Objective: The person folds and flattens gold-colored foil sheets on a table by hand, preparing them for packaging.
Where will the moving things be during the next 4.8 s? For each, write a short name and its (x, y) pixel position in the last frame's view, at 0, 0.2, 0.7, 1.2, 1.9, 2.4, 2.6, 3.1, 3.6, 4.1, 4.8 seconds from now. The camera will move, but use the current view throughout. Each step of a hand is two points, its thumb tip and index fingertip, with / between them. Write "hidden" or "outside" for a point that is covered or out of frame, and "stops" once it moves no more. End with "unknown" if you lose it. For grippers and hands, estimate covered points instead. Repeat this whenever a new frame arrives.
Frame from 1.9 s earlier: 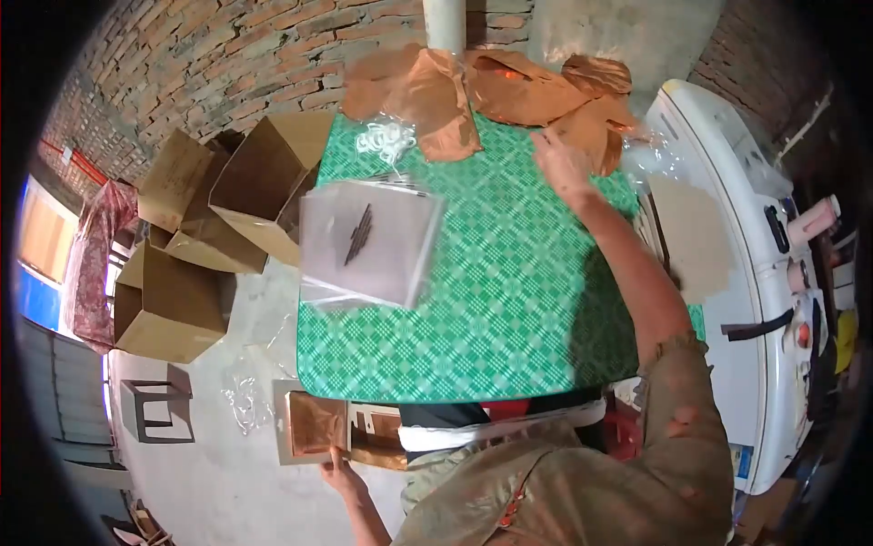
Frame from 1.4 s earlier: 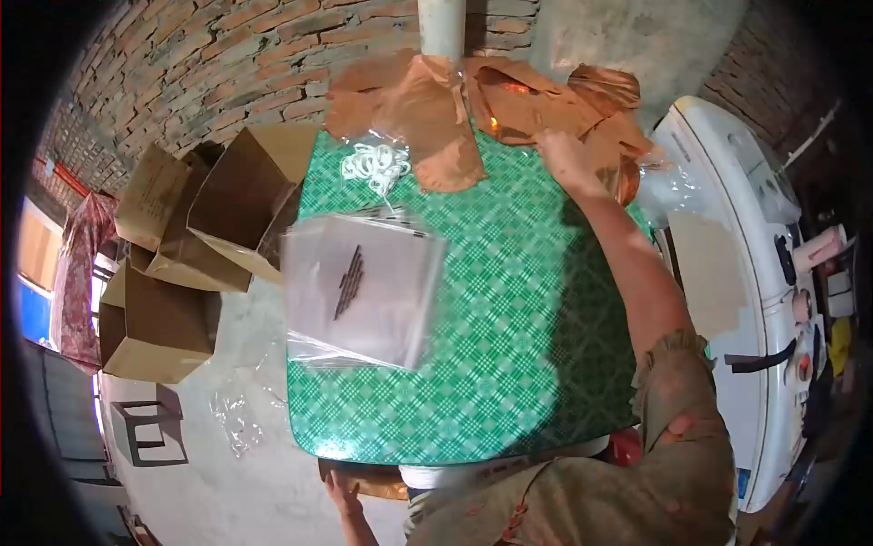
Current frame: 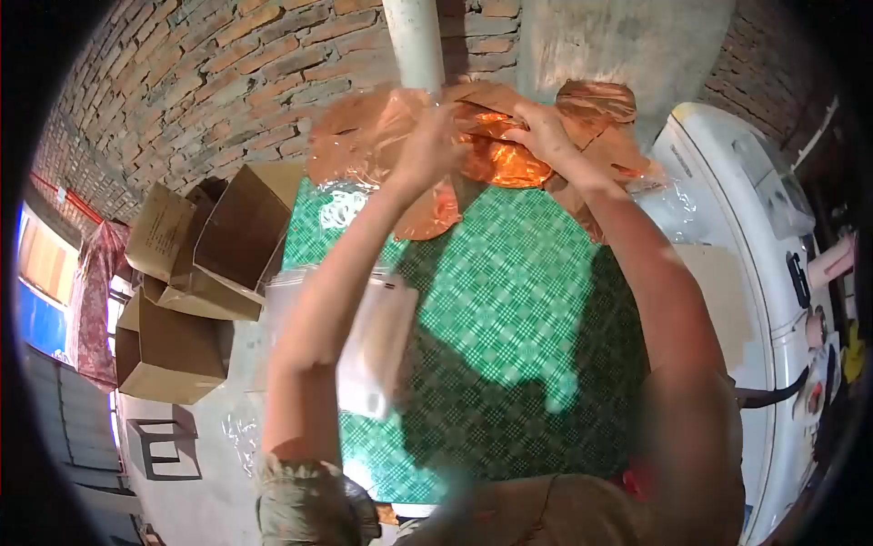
gold foil sheet with triangular hole: (516, 112) (509, 108) (518, 107) (388, 32) (353, 79) (476, 101) (535, 214) (483, 368) (488, 365) (481, 375) (494, 368)
left hand: (467, 142)/(461, 104) (492, 134)/(483, 129) (483, 107)/(483, 110) outside outside unknown
right hand: (503, 132)/(520, 121) (504, 128)/(502, 115) (500, 163)/(485, 150) (497, 150)/(479, 135) (554, 76)/(550, 79) (520, 140)/(502, 147) (539, 173)/(527, 176) (526, 271)/(529, 260) (538, 260)/(540, 250) (517, 385)/(504, 361) (585, 325)/(591, 304)

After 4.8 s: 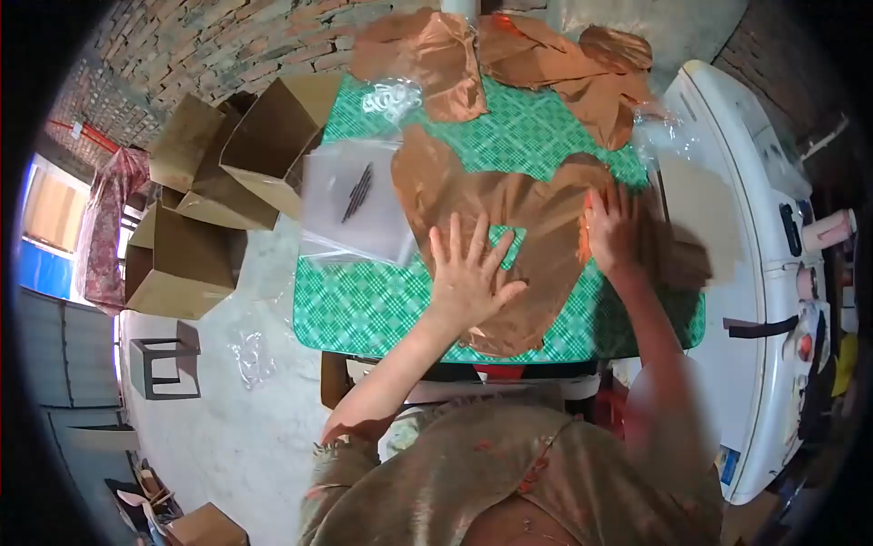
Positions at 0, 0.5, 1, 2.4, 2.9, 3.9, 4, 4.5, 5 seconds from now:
left hand: (521, 285)/(511, 232) (487, 214)/(471, 162) (451, 121)/(451, 100) (455, 106)/(447, 106) stops
right hand: (591, 209)/(597, 189) (491, 120)/(479, 105) (482, 109)/(481, 105) (473, 98)/(480, 99) stops

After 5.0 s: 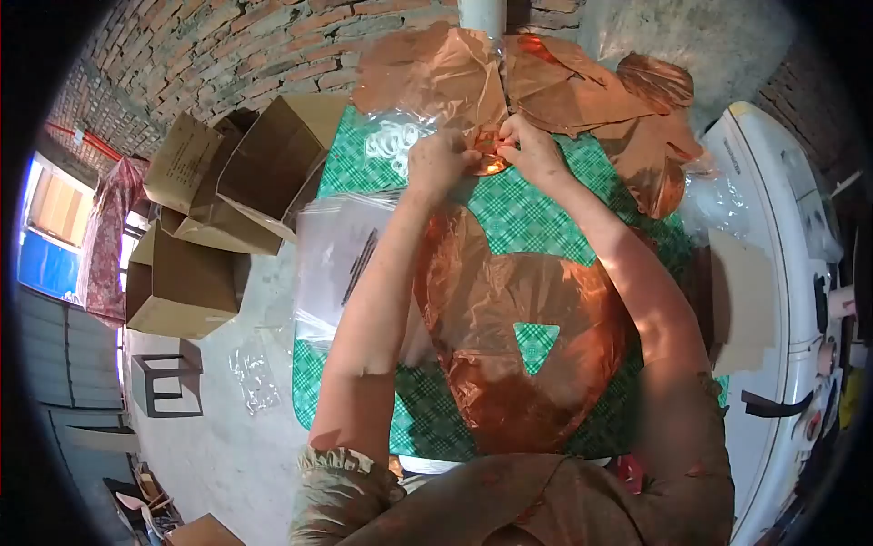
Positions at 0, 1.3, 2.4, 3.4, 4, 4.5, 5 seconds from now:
broad gold foil sheet: (447, 86) (440, 64) (211, 75) (500, 217) (582, 380) (538, 365) (536, 365)
left hand: (479, 156)/(461, 151) (471, 99)/(461, 97) (82, 112)/(87, 88) unknown
right hand: (498, 148)/(505, 138) (481, 141)/(482, 135) (443, 87)/(439, 77) (679, 242)/(672, 222) (639, 204)/(640, 194) (534, 244)/(535, 229) (535, 240)/(534, 229)

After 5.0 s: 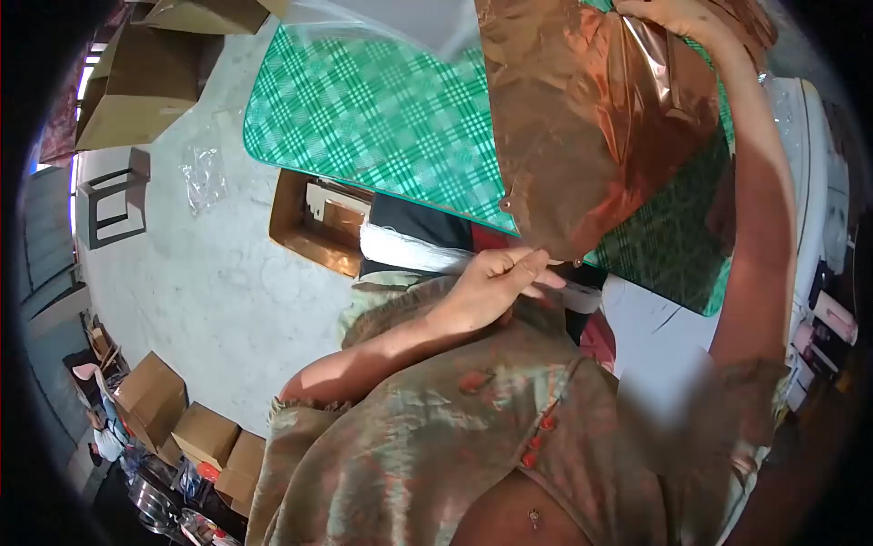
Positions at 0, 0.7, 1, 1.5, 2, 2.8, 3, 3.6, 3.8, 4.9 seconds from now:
broad gold foil sheet: (600, 123) (597, 114) (639, 91) (641, 86) (652, 85) (666, 105) (661, 103) (670, 102) (655, 88) (711, 167)
left hand: (543, 253)/(557, 267) (505, 228)/(508, 195) (507, 214)/(513, 197) (505, 216)/(516, 197) (502, 216)/(514, 204) (502, 215)/(506, 203) (578, 162)/(602, 104) (597, 136)/(600, 71) (597, 136)/(601, 71) (600, 118)/(626, 48)
right hand: (624, 10)/(623, 4) (615, 6)/(612, 2) outside outside outside (611, 91)/(614, 57) (607, 92)/(613, 58) (629, 84)/(634, 51) (688, 82)/(698, 63) unknown

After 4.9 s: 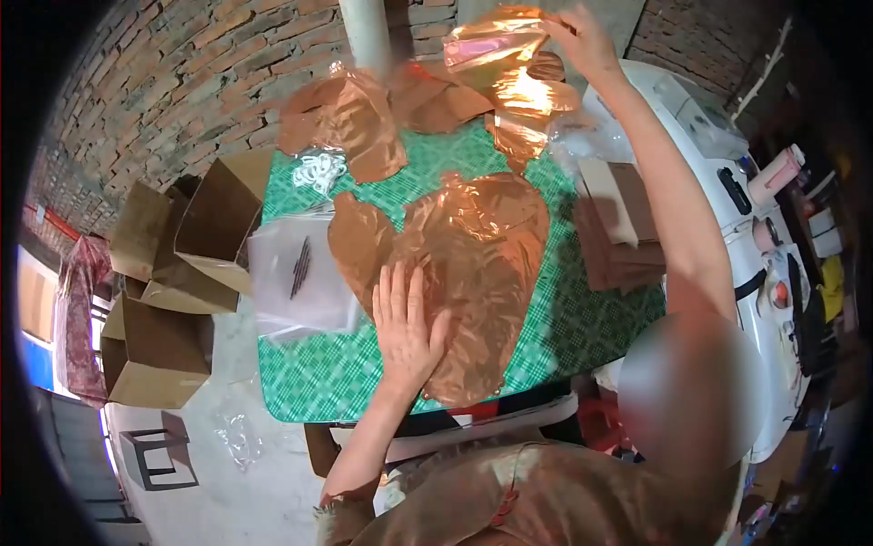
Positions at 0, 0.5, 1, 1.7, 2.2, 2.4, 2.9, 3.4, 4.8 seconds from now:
gold foil sheet with narrow tip: (516, 75) (414, 46) (502, 157) (351, 353) (290, 381) (292, 370) (386, 422) (437, 364) (487, 291)
left hand: (442, 313)/(417, 269) (407, 163)/(333, 98) (335, 288)/(346, 291) (236, 286)/(245, 261) (180, 323)/(186, 305) (194, 312)/(202, 304) (302, 345)/(303, 359) (462, 316)/(445, 297) (447, 404)/(468, 428)
right hand: (547, 25)/(553, 22) outside (735, 146)/(714, 159) unknown

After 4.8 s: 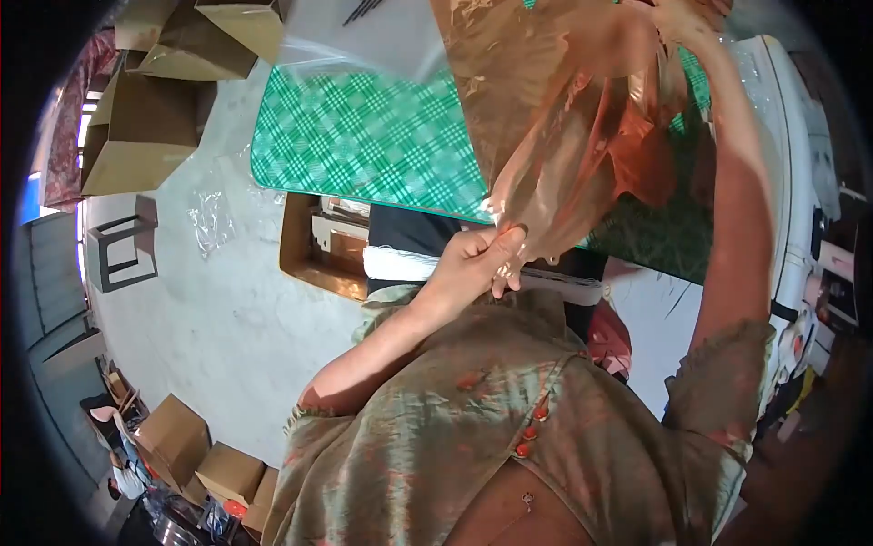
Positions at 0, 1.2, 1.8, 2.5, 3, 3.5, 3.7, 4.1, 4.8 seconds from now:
gold foil sheet with narrow tip: (600, 123) (582, 118) (582, 104) (578, 101) (579, 103) (581, 103) (588, 99) (593, 96) (597, 92)
left hand: (521, 226)/(525, 269) (489, 219)/(484, 196) (483, 210)/(487, 192) (482, 211)/(490, 193) (482, 207)/(485, 193) (480, 207)/(484, 192) (480, 207)/(487, 191) (480, 207)/(487, 191) (485, 149)/(491, 128)
right hand: (626, 7)/(630, 13) (591, 2)/(596, 7) (579, 0)/(582, 4) outside (548, 199)/(552, 136) (532, 208)/(536, 147) (527, 207)/(532, 147) stops

